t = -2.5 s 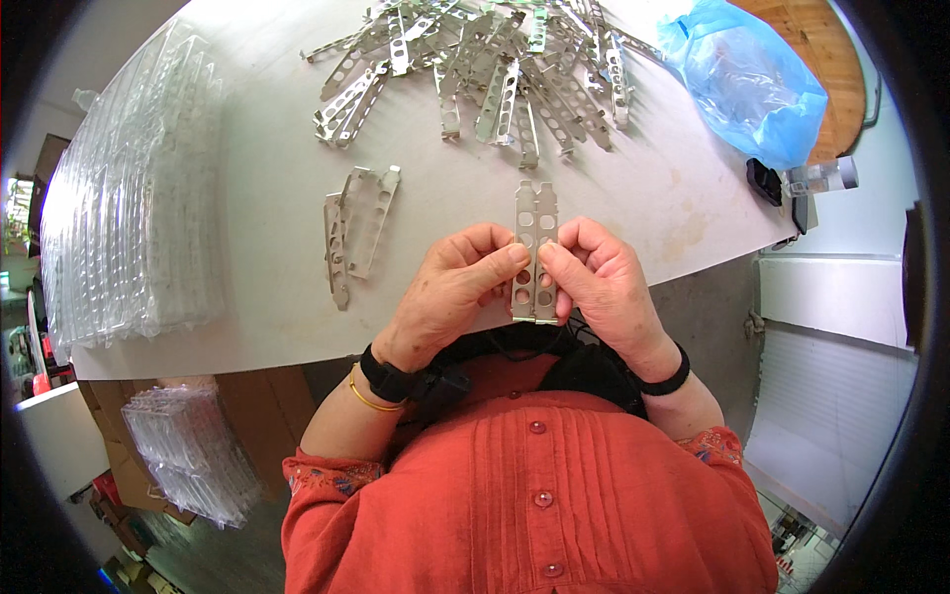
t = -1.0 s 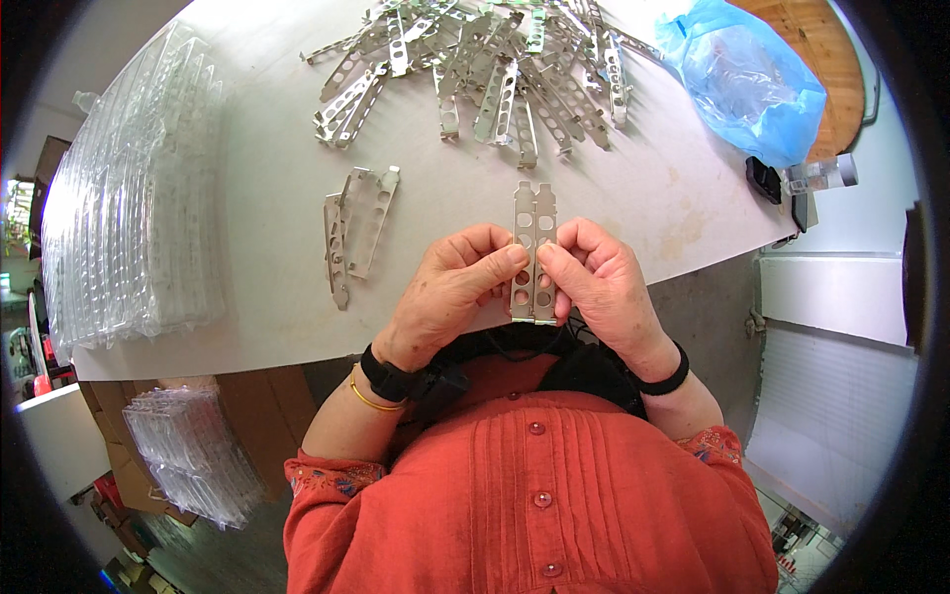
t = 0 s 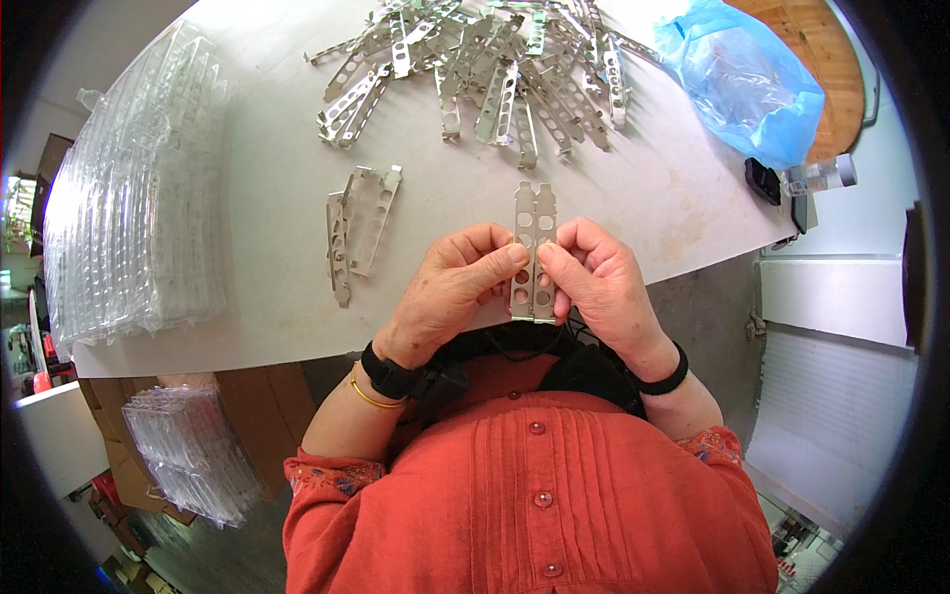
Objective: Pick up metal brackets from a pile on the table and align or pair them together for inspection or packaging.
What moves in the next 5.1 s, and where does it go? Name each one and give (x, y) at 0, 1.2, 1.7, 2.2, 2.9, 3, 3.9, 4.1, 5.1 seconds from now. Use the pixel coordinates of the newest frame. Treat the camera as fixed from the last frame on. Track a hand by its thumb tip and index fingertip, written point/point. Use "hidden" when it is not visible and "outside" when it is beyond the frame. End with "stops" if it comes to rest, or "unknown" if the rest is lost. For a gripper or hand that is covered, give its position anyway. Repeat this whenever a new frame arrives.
perforated metal bracket: (524, 252) (524, 247) (520, 244) (526, 258) (530, 267) (531, 267) (545, 258) (514, 260) (510, 257)
perforated metal bracket: (545, 252) (570, 253) (565, 253) (543, 259) (534, 264) (535, 262) (546, 255) (514, 251) (510, 251)
left hand: (517, 246)/(523, 256) (539, 253)/(517, 238) (524, 235)/(528, 238) (522, 237)/(529, 251) (530, 253)/(533, 255) (538, 261)/(541, 257) (514, 272)/(527, 253) (497, 276)/(495, 218) (471, 262)/(470, 240)
right hand: (548, 248)/(547, 261) (574, 250)/(572, 260) (569, 250)/(567, 260) (546, 256)/(548, 267) (549, 251)/(541, 271) (547, 250)/(540, 273) (569, 257)/(565, 245) (566, 263)/(566, 250) (561, 264)/(562, 250)

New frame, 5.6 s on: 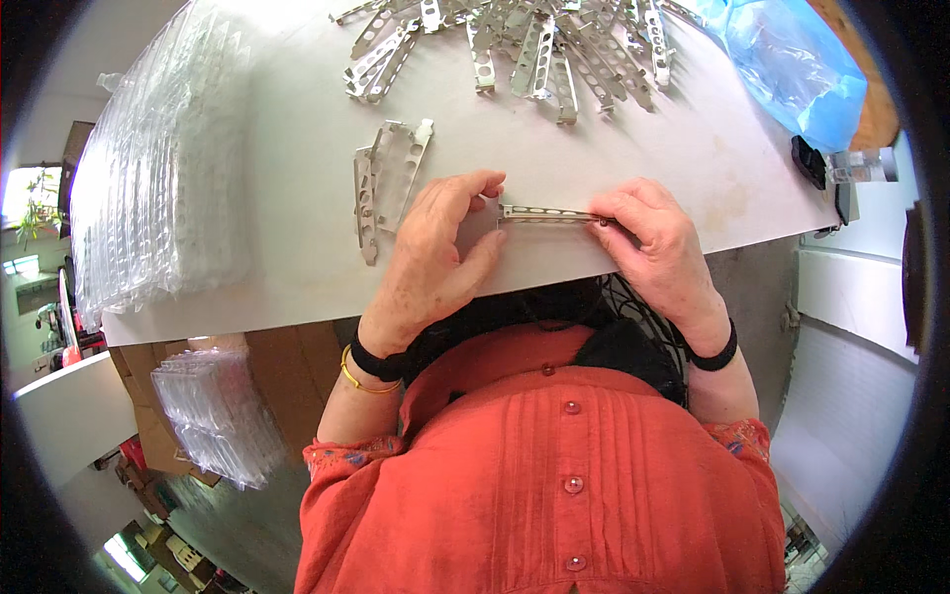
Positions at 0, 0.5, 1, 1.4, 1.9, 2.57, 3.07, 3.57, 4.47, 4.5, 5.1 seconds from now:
left hand: (496, 238)/(498, 178) (494, 235)/(499, 182) (494, 221)/(484, 217) (493, 220)/(485, 218) (499, 209)/(488, 207) (498, 208)/(491, 205) (500, 214)/(495, 213) (501, 211)/(494, 213) (506, 218)/(501, 217) (506, 219)/(502, 217) (506, 208)/(501, 207)
right hand: (602, 227)/(601, 213) (601, 227)/(602, 215) (601, 225)/(601, 213) (591, 230)/(599, 215) (593, 221)/(600, 213) (596, 220)/(602, 215) (602, 216)/(605, 215) (597, 223)/(604, 217) (583, 217)/(593, 216) (584, 216)/(593, 214) (586, 223)/(595, 219)

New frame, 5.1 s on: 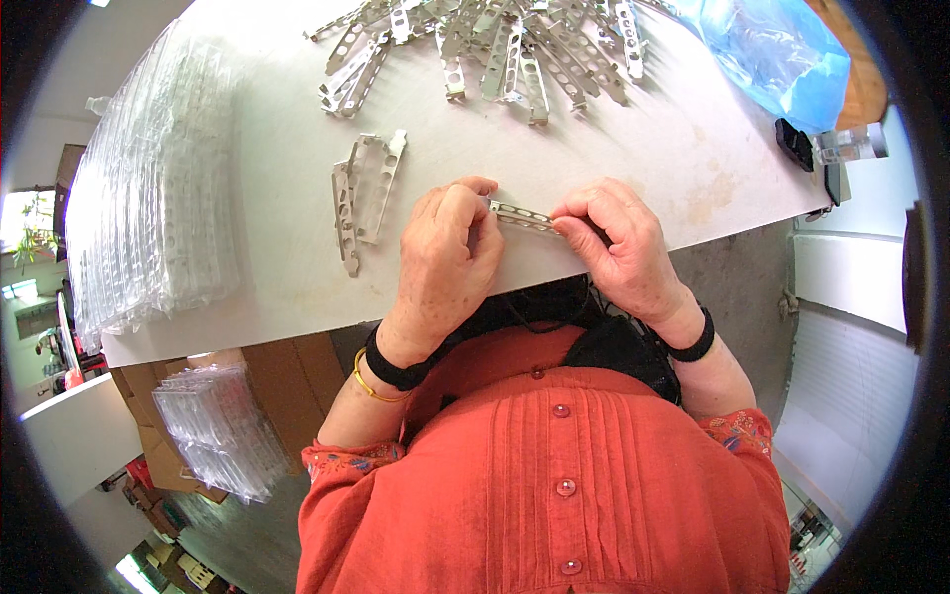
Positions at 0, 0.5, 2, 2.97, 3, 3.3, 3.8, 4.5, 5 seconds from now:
perforated metal bracket: (530, 221) (537, 227) (546, 213) (542, 212) (542, 212) (543, 212) (549, 216) (554, 210) (546, 214)
perforated metal bracket: (531, 215) (537, 220) (545, 209) (540, 207) (541, 207) (541, 208) (546, 208) (550, 200) (544, 206)
left hand: (484, 213)/(478, 212) (489, 223)/(489, 206) (513, 254)/(503, 203) (489, 245)/(501, 203) (488, 246)/(502, 204) (469, 232)/(494, 202) (481, 228)/(504, 213) (472, 218)/(506, 197) (489, 233)/(504, 209)
right hand: (564, 223)/(574, 218) (570, 237)/(570, 219) (593, 206)/(582, 174) (603, 201)/(586, 174) (604, 199)/(587, 173) (603, 203)/(584, 178) (597, 197)/(584, 170) (611, 192)/(592, 168) (600, 197)/(588, 170)

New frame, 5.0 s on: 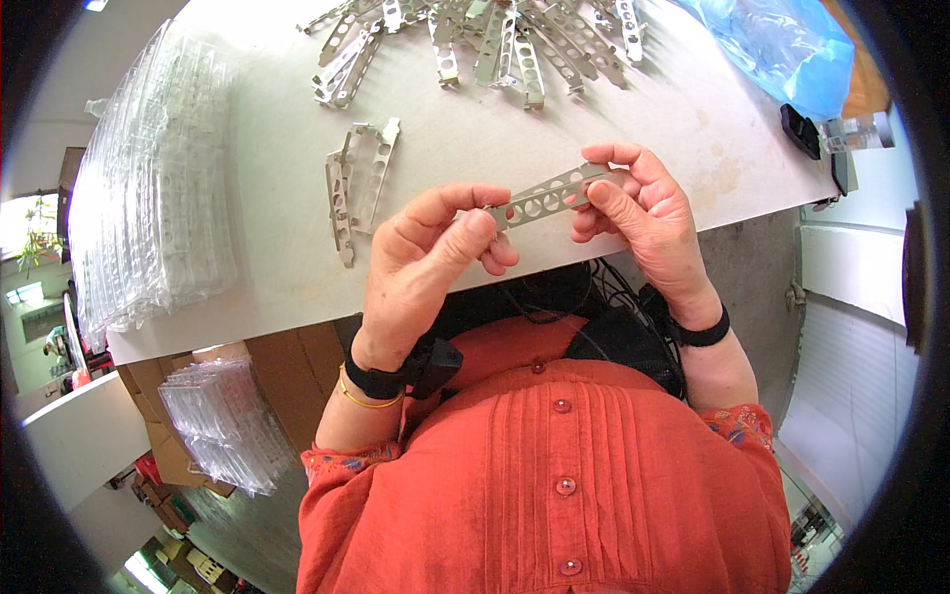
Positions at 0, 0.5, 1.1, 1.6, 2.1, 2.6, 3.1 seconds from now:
perforated metal bracket: (543, 200) (544, 211) (537, 224) (543, 213) (531, 202) (528, 209) (535, 216)
perforated metal bracket: (540, 192) (542, 203) (536, 218) (544, 208) (534, 188) (528, 196) (535, 209)
left hand: (484, 220)/(499, 195) (483, 245)/(498, 208) (485, 244)/(498, 217) (503, 225)/(500, 212) (485, 218)/(478, 171) (485, 212)/(469, 164) (486, 219)/(495, 203)
right hand: (599, 182)/(587, 155) (598, 190)/(586, 162) (590, 207)/(588, 190) (593, 213)/(595, 204) (595, 205)/(600, 198) (592, 212)/(593, 203) (587, 217)/(590, 205)

